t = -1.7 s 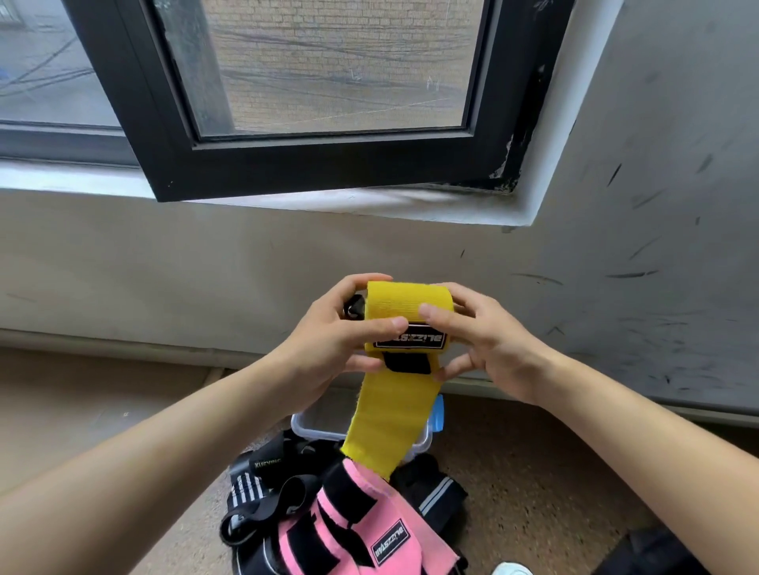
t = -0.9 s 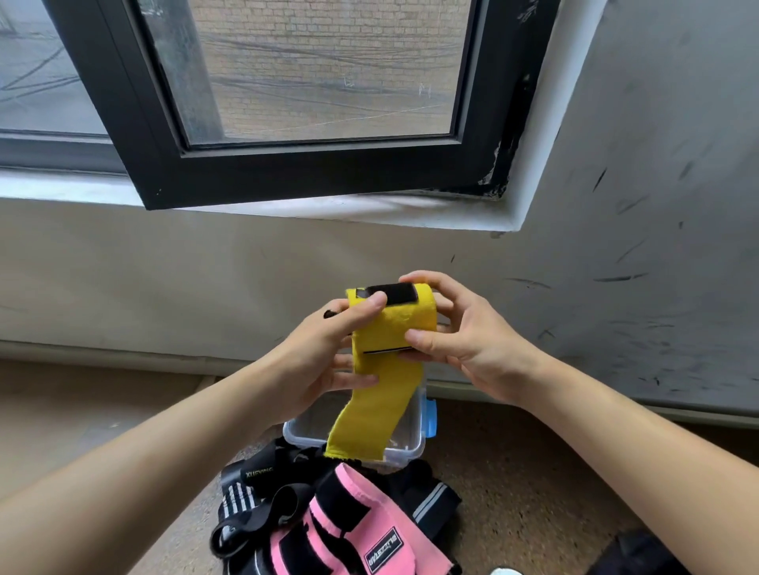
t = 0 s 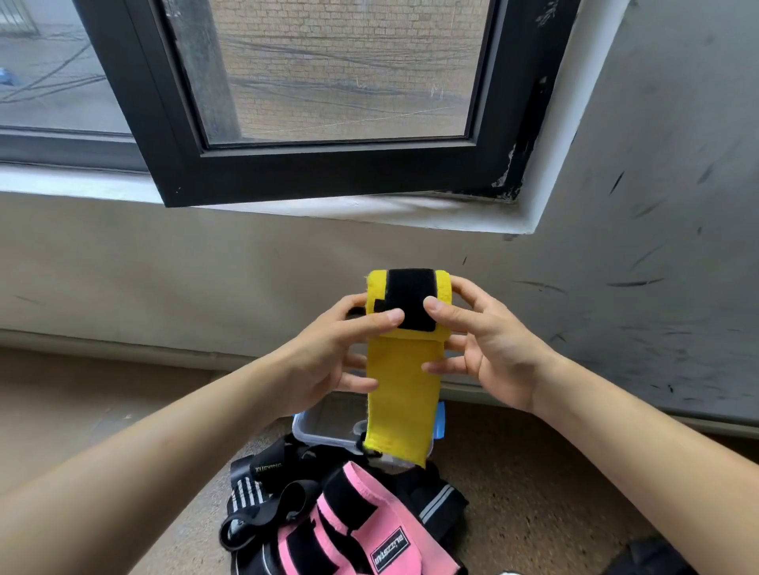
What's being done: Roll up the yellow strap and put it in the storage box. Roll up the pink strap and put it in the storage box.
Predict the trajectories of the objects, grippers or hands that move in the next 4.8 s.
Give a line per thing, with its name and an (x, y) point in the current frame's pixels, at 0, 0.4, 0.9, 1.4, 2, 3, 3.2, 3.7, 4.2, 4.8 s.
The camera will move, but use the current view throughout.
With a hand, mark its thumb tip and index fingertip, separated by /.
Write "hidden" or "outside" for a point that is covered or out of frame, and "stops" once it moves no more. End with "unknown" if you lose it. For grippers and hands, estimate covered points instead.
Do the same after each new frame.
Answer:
yellow strap: (407, 338) (395, 343) (406, 338) (396, 336) (399, 322) (351, 369) (346, 390) (336, 399) (329, 404) (329, 399)
left hand: (404, 314)/(400, 300) (391, 294)/(393, 296) (397, 329)/(389, 277) (392, 295)/(392, 297) (397, 334)/(388, 287) (362, 382)/(346, 380) (346, 401)/(334, 394) (331, 430)/(302, 395) stops
right hand: (427, 306)/(420, 281) (412, 340)/(419, 275) (426, 297)/(404, 300) (414, 359)/(407, 288) (420, 322)/(410, 293) (349, 369)/(364, 353) (345, 390)/(356, 371) (333, 394)/(348, 380) (332, 411)/(340, 379) (331, 413)/(336, 382)

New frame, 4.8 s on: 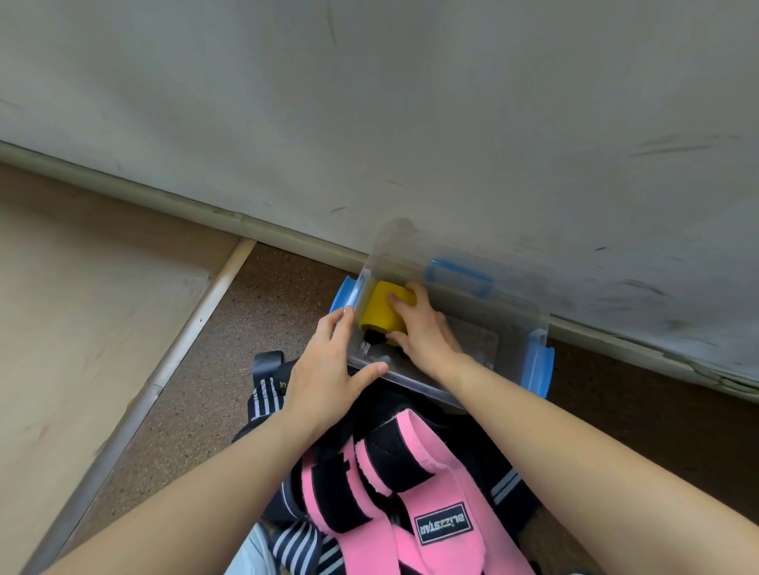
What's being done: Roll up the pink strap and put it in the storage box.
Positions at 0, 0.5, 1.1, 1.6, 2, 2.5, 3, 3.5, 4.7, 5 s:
yellow strap: (385, 308) (397, 334) stops
pink strap with black velcro: (433, 496) (433, 496) (432, 483) (437, 429) (477, 523) (567, 500) (533, 484) outside (566, 520) (564, 513)
left hand: (386, 361)/(349, 302) (360, 405)/(355, 364) (402, 462)/(393, 424) (361, 405)/(346, 347) outside/(493, 510) outside/(498, 520) outside/(497, 565) outside (558, 501)/(556, 473) (615, 495)/(597, 484)
right hand: (385, 325)/(396, 285) (409, 418)/(418, 412) (445, 476)/(445, 439) (502, 478)/(503, 486) (616, 502)/(584, 508) outside outside outside/(594, 543) outside/(670, 535) outside

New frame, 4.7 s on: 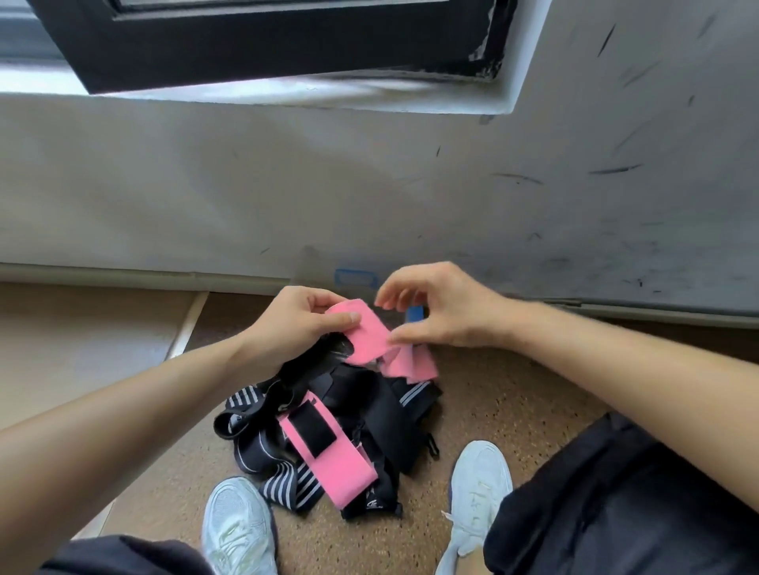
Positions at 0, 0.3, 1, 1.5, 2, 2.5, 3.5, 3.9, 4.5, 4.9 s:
pink strap with black velcro: (377, 340) (363, 328) (386, 366) (431, 388) (430, 371) (434, 323) (412, 363) (417, 358) (428, 347) (443, 343)
pink strap with black velcro: (328, 449) (328, 449) (328, 449) (337, 461) (332, 413) (306, 325) (352, 329) (369, 330) (367, 326) (375, 325)
black strap with yellow lettering: (255, 409) (255, 409) (255, 409) (255, 409) (255, 409) (256, 395) (287, 402) (290, 389) (268, 402) (270, 397)
left hand: (357, 320)/(359, 314) (358, 298)/(365, 306) (304, 343)/(310, 356) (323, 447)/(349, 414) (315, 400)/(307, 397) (308, 290)/(305, 292) (327, 343)/(323, 334) (333, 374)/(325, 363) (293, 374)/(292, 357) (325, 370)/(322, 361)
right hand: (389, 341)/(383, 309) (340, 357)/(343, 328) (365, 325)/(383, 332) (393, 353)/(411, 361) (402, 323)/(412, 331) (407, 268)/(410, 282) (387, 302)/(394, 318) (401, 309)/(418, 328) (420, 289)/(430, 305) (430, 287)/(439, 303)

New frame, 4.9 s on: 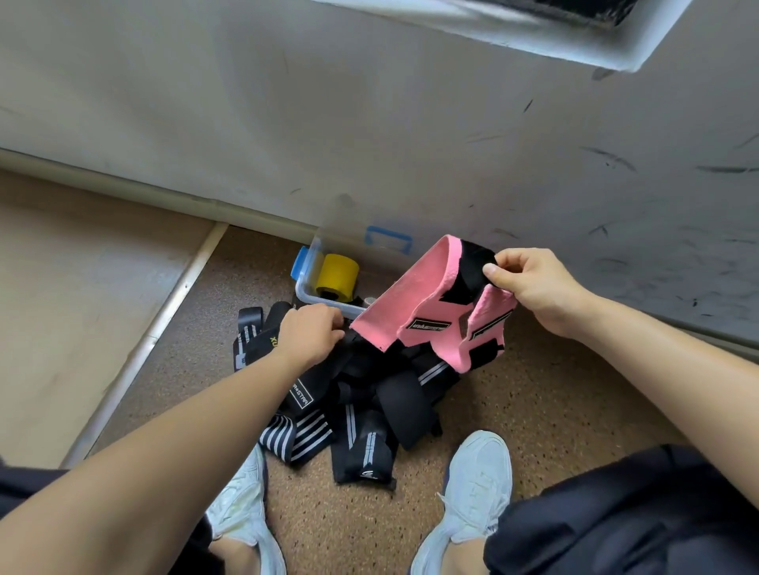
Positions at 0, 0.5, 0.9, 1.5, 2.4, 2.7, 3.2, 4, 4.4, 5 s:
pink strap with black velcro: (484, 330) (490, 337) (483, 331) (479, 331) (509, 293) (471, 338) (435, 328) (432, 310) (435, 307) (430, 320)
pink strap with black velcro: (417, 296) (413, 297) (416, 289) (419, 304) (408, 231) (405, 234) (394, 264) (389, 233) (407, 212) (438, 197)
black strap with yellow lettering: (291, 353) (282, 359) (295, 360) (272, 352) stops
left hand: (344, 331)/(341, 321) (299, 328)/(294, 326) (341, 322)/(344, 327) (360, 307)/(359, 298) (401, 176)/(410, 193) (376, 204)/(381, 211) (376, 226)/(380, 228) (395, 196)/(385, 199) (403, 203)/(395, 205) (428, 233)/(401, 204)
right hand: (484, 265)/(488, 285) (485, 278)/(489, 298) (479, 275)/(487, 293) (470, 277)/(479, 297) (501, 207)/(495, 217) (460, 225)/(437, 235) (432, 233)/(423, 254) (448, 195)/(436, 198) (442, 197)/(448, 208) (442, 196)/(452, 199)

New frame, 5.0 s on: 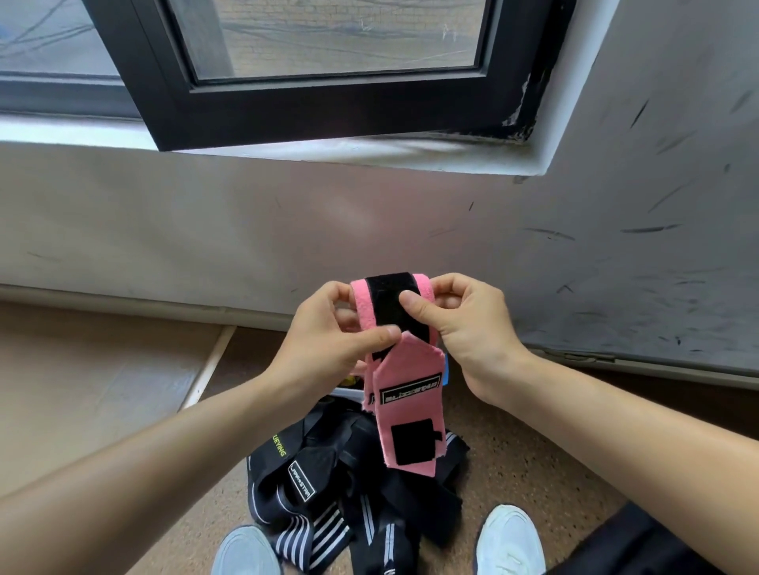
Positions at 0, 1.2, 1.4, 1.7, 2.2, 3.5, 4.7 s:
pink strap with black velcro: (410, 401) (436, 385) (459, 392) (477, 399) (500, 420) (445, 421) (440, 416)
pink strap with black velcro: (389, 311) (384, 332) (411, 346) (431, 356) (423, 352) (409, 282) (411, 300)
left hand: (397, 328)/(373, 307) (380, 299)/(339, 336) (375, 311)/(375, 304) (397, 376)/(397, 362) (377, 350)/(378, 345) (397, 248)/(389, 198) (400, 242)/(408, 229)
right hand: (403, 298)/(413, 297) (414, 297)/(402, 282) (421, 314)/(403, 306) (448, 321)/(433, 318) (486, 326)/(471, 316) (419, 229)/(406, 211) (424, 245)/(419, 235)

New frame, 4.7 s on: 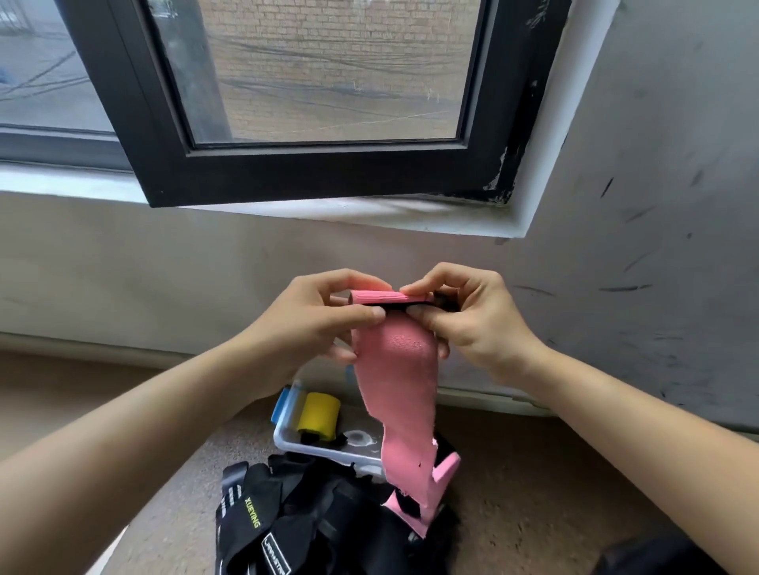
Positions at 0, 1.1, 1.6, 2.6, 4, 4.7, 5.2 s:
pink strap with black velcro: (427, 498) (428, 498) (427, 498) (437, 494) (428, 504) (418, 516) (414, 516)
pink strap with black velcro: (397, 368) (400, 368) (400, 359) stops
left hand: (386, 310)/(394, 295) (387, 301)/(392, 303) (382, 318)/(386, 295) (388, 327)/(386, 292) (396, 322)/(402, 300) (395, 320)/(391, 287) (402, 311)/(410, 318)
right hand: (410, 310)/(405, 302) (407, 318)/(406, 307) (413, 302)/(397, 295) (413, 303)/(399, 301) (419, 306)/(411, 286) (432, 279)/(396, 298) (418, 314)/(405, 287)

